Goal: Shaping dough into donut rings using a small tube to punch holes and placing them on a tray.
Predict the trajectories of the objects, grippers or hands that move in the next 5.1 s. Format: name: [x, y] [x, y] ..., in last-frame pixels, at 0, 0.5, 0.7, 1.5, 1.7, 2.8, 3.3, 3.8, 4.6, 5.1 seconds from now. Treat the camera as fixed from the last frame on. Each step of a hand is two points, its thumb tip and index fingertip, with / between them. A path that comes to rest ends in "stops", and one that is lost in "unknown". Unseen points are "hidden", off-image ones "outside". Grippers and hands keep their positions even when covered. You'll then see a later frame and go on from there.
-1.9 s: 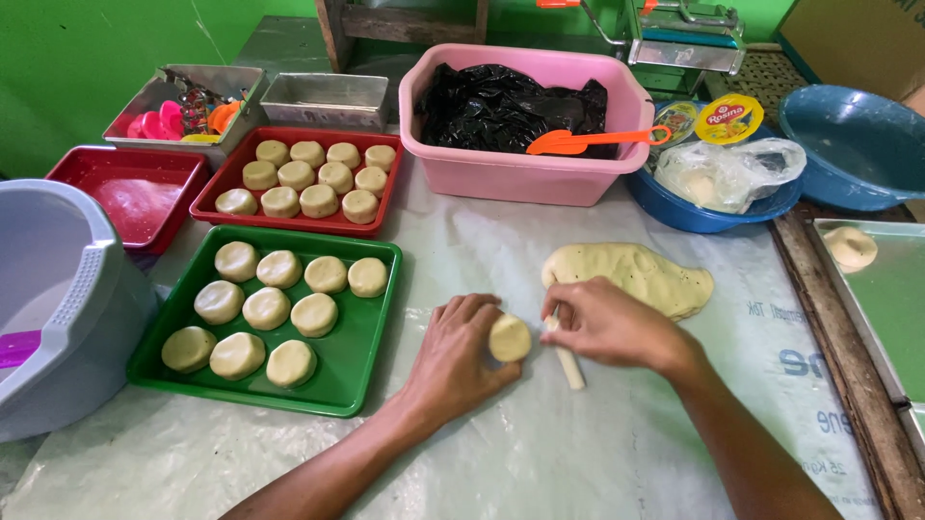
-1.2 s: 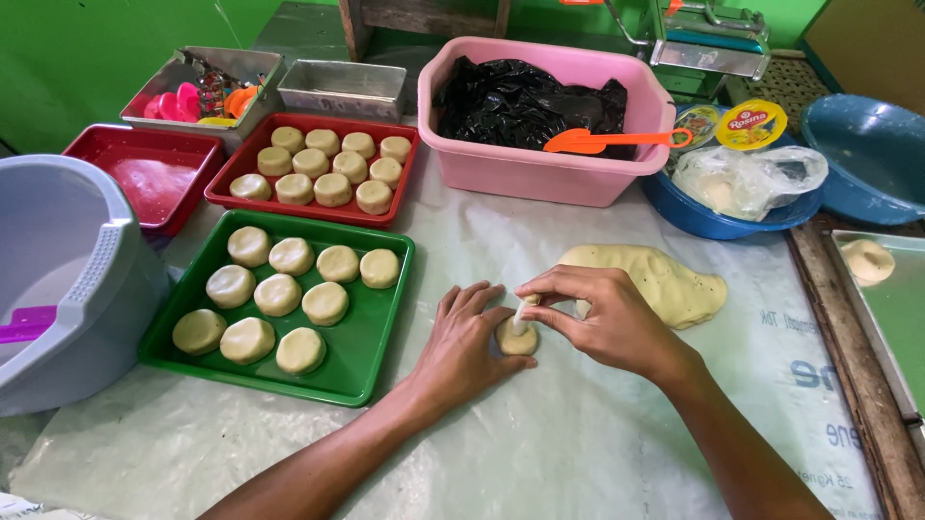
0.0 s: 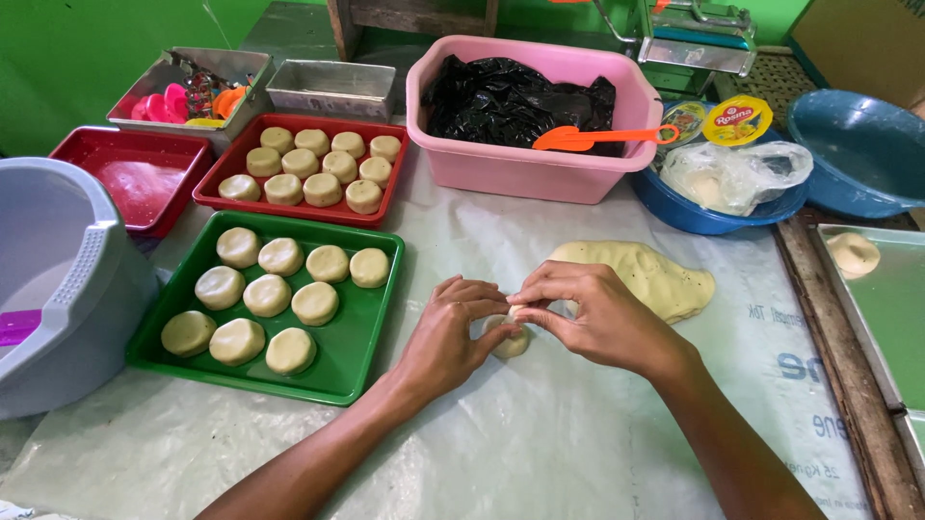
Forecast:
left hand: [517, 332]/[512, 314] [511, 333]/[508, 321] [512, 335]/[506, 322] [508, 371]/[491, 313] [509, 370]/[497, 316] [521, 349]/[508, 324] [521, 368]/[509, 321] stops
right hand: [523, 312]/[514, 313] [519, 315]/[509, 319] [522, 316]/[515, 319] [517, 324]/[518, 326] [512, 319]/[520, 322] [508, 325]/[520, 314] [518, 321]/[513, 317] [501, 321]/[526, 312] [513, 319]/[525, 315] [518, 325]/[529, 326]

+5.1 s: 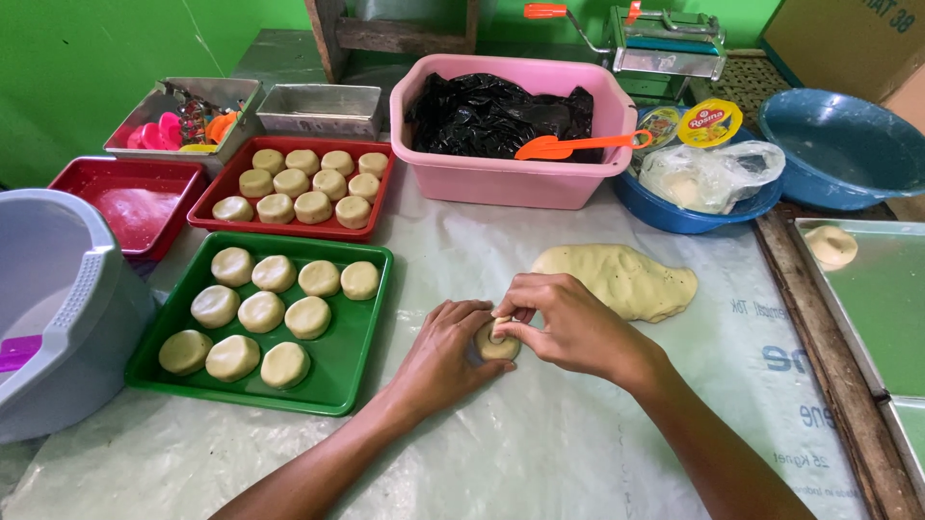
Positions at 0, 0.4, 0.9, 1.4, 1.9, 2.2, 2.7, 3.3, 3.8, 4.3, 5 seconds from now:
left hand: [505, 373]/[496, 325] [507, 342]/[496, 342] [509, 339]/[498, 336] [505, 340]/[500, 329] [509, 339]/[504, 328] [507, 339]/[503, 328] [506, 341]/[501, 327] [507, 342]/[503, 329] [504, 378]/[488, 315] stops
right hand: [500, 330]/[511, 330] [501, 327]/[502, 335] [502, 315]/[513, 324] [530, 290]/[525, 297] [590, 300]/[585, 288] [579, 306]/[594, 285] [576, 302]/[593, 286] [580, 296]/[590, 273] [522, 340]/[496, 307] [505, 332]/[513, 329] [502, 331]/[515, 333]

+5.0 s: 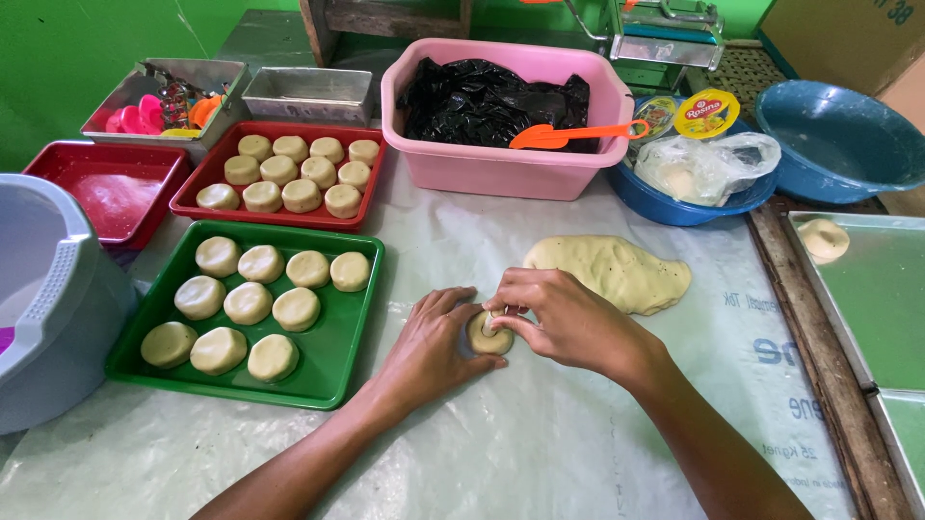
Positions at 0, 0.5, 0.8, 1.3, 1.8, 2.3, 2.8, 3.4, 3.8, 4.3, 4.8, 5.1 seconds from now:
small white tube: [491, 322] [492, 321] [491, 320] [544, 340] [545, 357] [543, 367] stops
round dough piece: [490, 335] [491, 334] [491, 333] [490, 335] [492, 334] [494, 336] [492, 336] [497, 343] [492, 302] [491, 282] [494, 277] [577, 212]
left hand: [497, 369]/[483, 311] [499, 364]/[484, 312] [496, 363]/[484, 314] [495, 367]/[483, 309] [493, 362]/[487, 341] [497, 357]/[486, 332] [479, 327]/[473, 324] [468, 306]/[471, 309] [466, 278]/[496, 296] [480, 294]/[478, 285] [499, 303]/[482, 278] [576, 248]/[533, 206]
right hand: [497, 322]/[510, 325] [497, 322]/[511, 322] [490, 319]/[504, 317] [556, 318]/[561, 322] [550, 331]/[554, 334] [521, 320]/[520, 313] [486, 332]/[488, 326] [504, 351]/[492, 332] [499, 310]/[488, 280] [503, 277]/[493, 258] [493, 281]/[490, 250] [580, 206]/[572, 184]

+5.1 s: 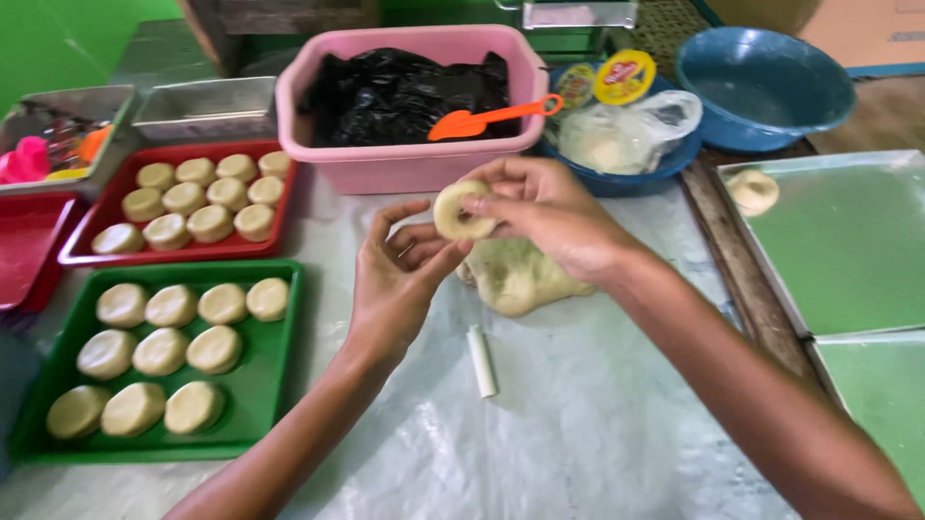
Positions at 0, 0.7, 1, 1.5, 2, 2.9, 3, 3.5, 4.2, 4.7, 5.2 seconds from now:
round dough piece: [465, 211] [787, 151] [839, 179] [823, 186] [827, 185] [818, 192] [817, 191] [816, 188] [791, 211] stops
round dough piece: [267, 299] [267, 299] [267, 299] [267, 299] [267, 299] [267, 299] [267, 299] [267, 299] [267, 299] [267, 299] [257, 320]
left hand: [472, 248]/[430, 207] [739, 205]/[735, 176] [827, 282]/[827, 249] [834, 291]/[831, 259] [834, 296]/[828, 260] [797, 340]/[822, 285] [793, 348]/[823, 288] [769, 375]/[794, 323] [521, 444]/[526, 418] [379, 439]/[394, 423] [354, 414]/[342, 424]
right hand: [468, 204]/[461, 180] [815, 132]/[803, 120] [869, 164]/[858, 157] [845, 167]/[841, 170] [863, 171]/[854, 166] [861, 214]/[842, 173] [857, 224]/[838, 173] [833, 210]/[829, 152] [514, 227]/[533, 235] [239, 382]/[247, 362] [213, 354]/[195, 318]

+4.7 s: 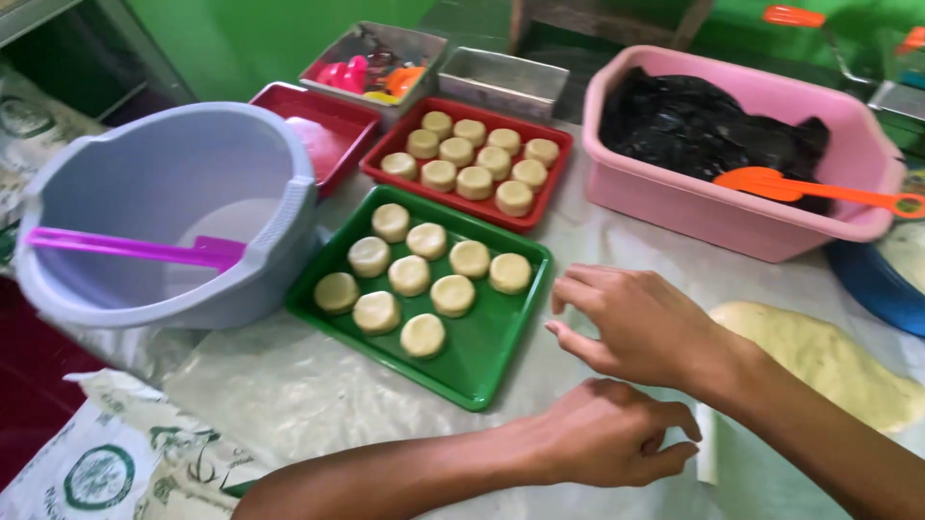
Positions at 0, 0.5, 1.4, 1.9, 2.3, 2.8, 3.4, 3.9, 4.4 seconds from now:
round dough piece: [509, 273] [502, 269] [502, 273] [505, 284] [544, 275] [662, 330] [656, 381] [662, 390] [670, 386]
left hand: [675, 451]/[685, 443] [635, 410]/[607, 411] [631, 409]/[607, 411] [635, 417]/[627, 416] [635, 391]/[641, 384] [690, 341]/[696, 332] [709, 412]/[700, 372] [695, 415]/[699, 407] [715, 433]/[709, 417]
right hand: [557, 329]/[566, 314] [491, 286]/[489, 248] [488, 281]/[500, 264] [505, 294]/[502, 272] [546, 297]/[545, 269] [711, 373]/[710, 297] [684, 426]/[682, 360] [675, 429]/[679, 361] [666, 415]/[685, 376]

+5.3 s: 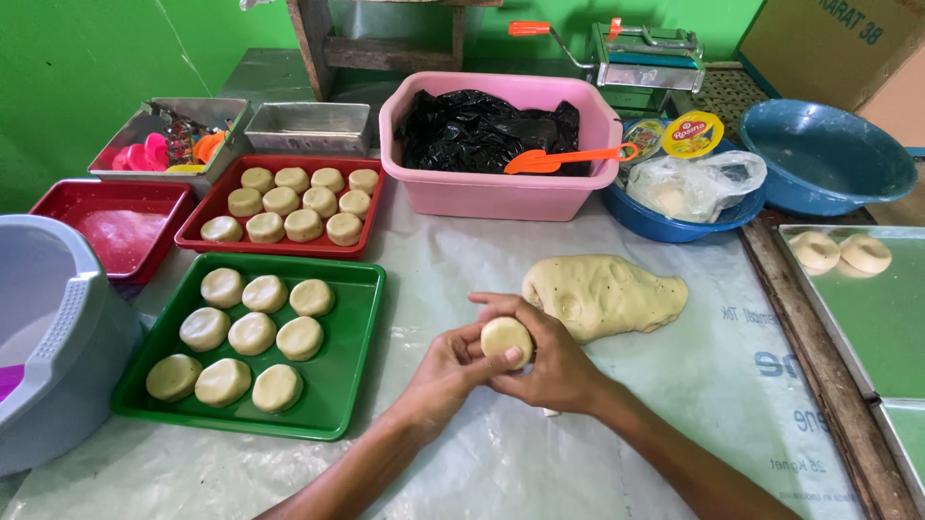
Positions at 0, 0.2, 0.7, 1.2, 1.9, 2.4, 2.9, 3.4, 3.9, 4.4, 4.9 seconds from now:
small white tube: [551, 412] [551, 412] [550, 376] [510, 319] [497, 330] [495, 335] stops
round dough piece: [506, 341] [480, 331] [498, 356] stops
left hand: [513, 360]/[519, 344] [509, 368]/[490, 300] [501, 384]/[510, 334] [506, 389]/[495, 326] [505, 377]/[495, 333] [501, 355]/[496, 324] [498, 349]/[495, 334] [500, 351]/[494, 334] [494, 352]/[494, 341] [507, 382]/[486, 319] [503, 386]/[478, 325]
right hand: [487, 381]/[483, 319] [507, 370]/[496, 291] [523, 375]/[542, 347] [511, 317]/[510, 287] [495, 336]/[491, 313] [494, 327]/[486, 323] [492, 333]/[488, 327] [492, 337]/[488, 336] [488, 335]/[485, 336] [493, 335]/[492, 334] [498, 330]/[494, 326]

